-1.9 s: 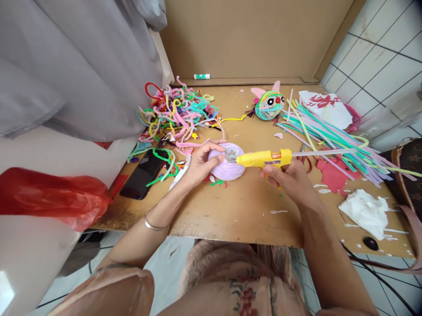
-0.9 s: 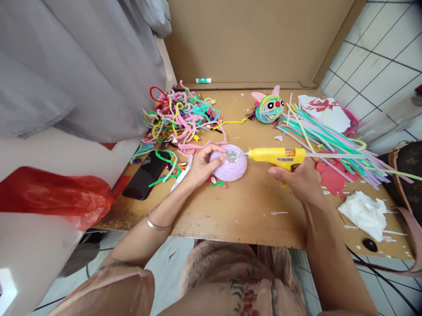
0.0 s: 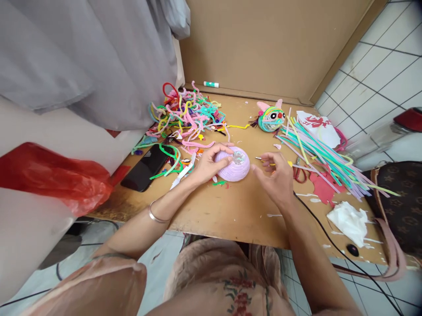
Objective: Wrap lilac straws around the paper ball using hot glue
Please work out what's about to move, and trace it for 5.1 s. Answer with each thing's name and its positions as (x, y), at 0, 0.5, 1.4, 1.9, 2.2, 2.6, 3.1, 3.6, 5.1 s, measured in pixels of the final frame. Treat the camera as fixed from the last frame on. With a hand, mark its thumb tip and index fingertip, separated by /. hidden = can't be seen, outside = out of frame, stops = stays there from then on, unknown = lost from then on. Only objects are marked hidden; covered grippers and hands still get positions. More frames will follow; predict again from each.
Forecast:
right hand: (255, 164)/(262, 159) (237, 164)/(244, 155) stops

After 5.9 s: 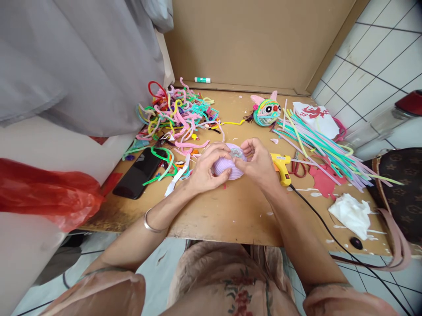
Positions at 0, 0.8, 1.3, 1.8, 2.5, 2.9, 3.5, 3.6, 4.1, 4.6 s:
left hand: (230, 170)/(231, 161) (235, 173)/(230, 161) (231, 173)/(226, 160) (229, 171)/(221, 159) (226, 173)/(220, 155) (229, 179)/(224, 150) (229, 178)/(228, 156) (229, 179)/(229, 157) (228, 177)/(231, 156) (227, 176)/(233, 159)
right hand: (235, 159)/(242, 149) (240, 154)/(247, 148) (238, 166)/(240, 149) (235, 165)/(237, 151) (235, 160)/(239, 151) (248, 150)/(240, 152) (244, 156)/(240, 150) (244, 158)/(238, 151) (243, 159)/(237, 151) (242, 160)/(233, 153)

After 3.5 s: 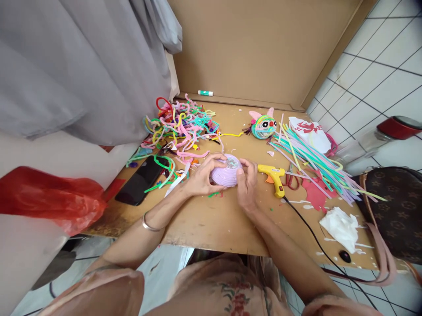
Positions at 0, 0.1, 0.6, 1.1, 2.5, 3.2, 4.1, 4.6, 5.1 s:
right hand: (240, 170)/(237, 163) (240, 171)/(235, 164) (239, 172)/(234, 164) (238, 173)/(230, 165) (243, 169)/(235, 164) (238, 169)/(240, 174) (299, 135)/(300, 136) (305, 137)/(305, 137) (333, 76)/(327, 84)

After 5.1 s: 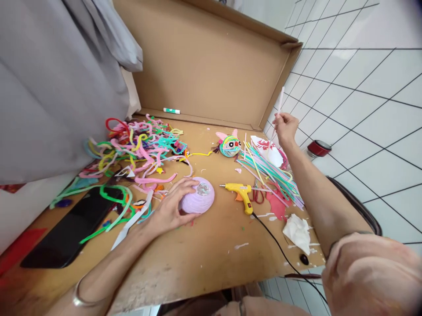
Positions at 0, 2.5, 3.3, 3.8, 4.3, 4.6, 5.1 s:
long lilac pipe cleaner: hidden hidden hidden hidden hidden (274, 134) (257, 176)
right hand: (275, 110)/(272, 115) (273, 171)/(275, 170) (278, 173)/(276, 175) (271, 168)/(270, 167) unknown

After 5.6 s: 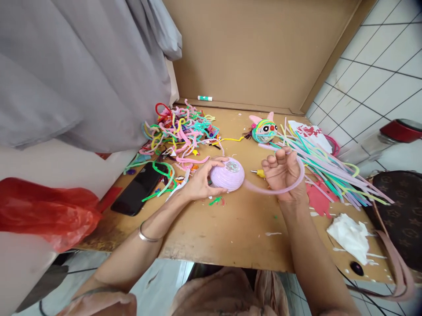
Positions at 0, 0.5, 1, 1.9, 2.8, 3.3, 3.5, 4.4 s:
yellow hot glue gun: (263, 175) (263, 175) (263, 175) (263, 175) (263, 175) (275, 178) (274, 177) (286, 152)
long lilac pipe cleaner: (288, 189) (272, 206) (269, 212) (253, 208) (240, 232) (245, 227) stops
right hand: (288, 152)/(276, 153) (247, 168)/(237, 159) (241, 171)/(231, 163) (239, 172)/(232, 166) (248, 200)/(235, 196) (271, 180)/(283, 182) (270, 180)/(285, 182) (274, 161)/(289, 158)

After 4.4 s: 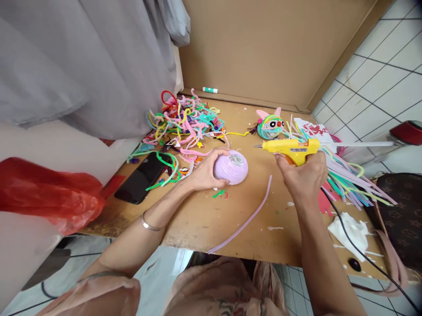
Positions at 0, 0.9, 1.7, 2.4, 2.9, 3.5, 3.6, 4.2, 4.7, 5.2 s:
yellow hot glue gun: (294, 148) (270, 162) (268, 163) (268, 163) (269, 162) (269, 162) (268, 161) (269, 161) (277, 157) (292, 168)
right hand: (280, 157)/(295, 155) (266, 169)/(270, 164) (267, 170)/(267, 166) (267, 171)/(267, 171) (268, 170)/(267, 168) (268, 171)/(267, 168) (267, 170)/(266, 166) (269, 171)/(269, 172) (266, 164)/(272, 163) (290, 171)/(303, 170)

